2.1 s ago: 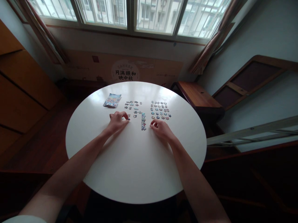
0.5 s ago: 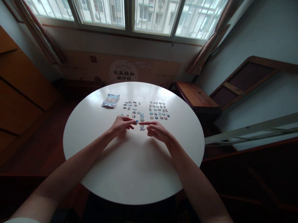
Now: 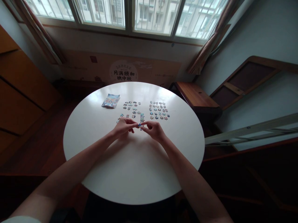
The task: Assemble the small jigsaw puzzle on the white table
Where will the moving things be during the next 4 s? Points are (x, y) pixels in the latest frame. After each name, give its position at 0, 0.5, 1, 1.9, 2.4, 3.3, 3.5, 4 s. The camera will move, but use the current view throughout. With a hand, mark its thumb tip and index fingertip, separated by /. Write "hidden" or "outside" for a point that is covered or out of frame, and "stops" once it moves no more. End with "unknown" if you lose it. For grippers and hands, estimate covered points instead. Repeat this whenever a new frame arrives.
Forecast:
blue jigsaw piece: (140, 125) (142, 129) (142, 132) (142, 131) (141, 129) stops
left hand: (140, 125)/(139, 125) (141, 131)/(141, 130) (143, 133)/(142, 134) (140, 132)/(141, 133) (140, 132)/(142, 132) (138, 130)/(141, 129) stops
right hand: (141, 127)/(141, 126) (144, 130)/(143, 130) (143, 132)/(143, 132) (142, 132)/(143, 132) (143, 131)/(142, 131) (143, 128)/(142, 127) (143, 127)/(142, 126) (151, 123)/(150, 123)

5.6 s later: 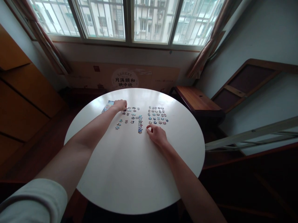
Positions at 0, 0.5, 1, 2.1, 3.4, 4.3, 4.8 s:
multicolored jigsaw piece: (126, 108) (126, 108) (137, 121) (140, 134) stops
left hand: (126, 110)/(126, 109) (126, 110)/(126, 108) (139, 122)/(137, 121) (136, 134)/(138, 133) stops
right hand: (148, 129)/(147, 129) (148, 129)/(146, 129) (146, 127)/(145, 128) (141, 133)/(142, 135) (145, 133)/(141, 133) (147, 131)/(146, 130) (147, 131)/(146, 130)

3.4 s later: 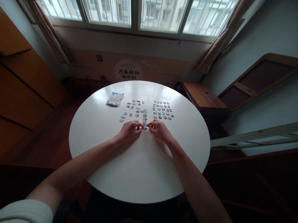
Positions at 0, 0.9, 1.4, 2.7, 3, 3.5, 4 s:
left hand: (142, 129)/(144, 129) (142, 128)/(144, 128) (142, 128)/(144, 128) (142, 128)/(144, 128) (139, 123)/(141, 121) stops

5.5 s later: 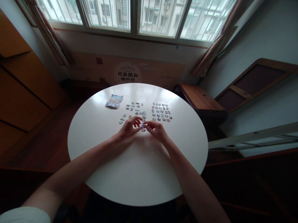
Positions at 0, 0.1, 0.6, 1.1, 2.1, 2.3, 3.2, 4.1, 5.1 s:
blue and black jigsaw piece: (142, 125) (143, 127) (145, 130) stops
left hand: (143, 127)/(143, 121) (141, 129)/(142, 126) (141, 131)/(141, 130) stops
right hand: (146, 127)/(143, 125) (147, 127)/(145, 126) (147, 129)/(145, 129) (148, 129)/(145, 129) (152, 128)/(151, 128) (151, 128)/(150, 128) (150, 128)/(150, 128) (139, 102)/(139, 102) (141, 100)/(141, 100)

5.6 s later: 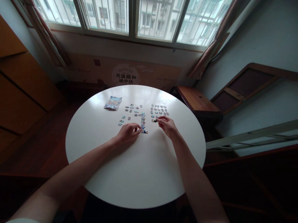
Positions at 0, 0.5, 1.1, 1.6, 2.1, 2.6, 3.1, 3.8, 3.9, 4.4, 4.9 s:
black jigsaw piece: (155, 121) (150, 124) (143, 126) stops
left hand: (140, 130)/(141, 131) (143, 129)/(143, 124) (142, 128)/(143, 125) (144, 129)/(144, 127) (144, 129)/(144, 125) (142, 126)/(141, 127) stops
right hand: (156, 120)/(158, 119) (151, 124)/(152, 124) (148, 125)/(146, 125) (146, 127)/(146, 128) (146, 127)/(146, 128) (147, 126)/(147, 126) (146, 126)/(146, 127) (146, 127)/(146, 126) (146, 127)/(146, 127) (146, 127)/(146, 127) (145, 129)/(144, 125)

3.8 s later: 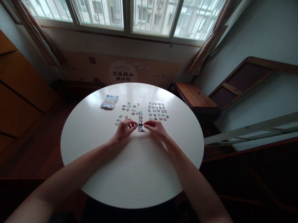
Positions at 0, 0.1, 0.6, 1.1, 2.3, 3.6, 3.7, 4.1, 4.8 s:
black jigsaw piece: (141, 125) (141, 125) (141, 125) (141, 126) (145, 130) stops
left hand: (138, 125)/(138, 126) (138, 125)/(138, 126) (139, 126)/(138, 127) (140, 127)/(139, 128) (141, 133)/(143, 132) (141, 132)/(143, 132) stops
right hand: (143, 126)/(143, 125) (143, 126)/(143, 126) (143, 126)/(143, 126) (142, 128)/(141, 124) (148, 131)/(145, 130) (151, 127)/(149, 128) (150, 127)/(149, 128) (149, 127)/(148, 128) (135, 105)/(134, 105)

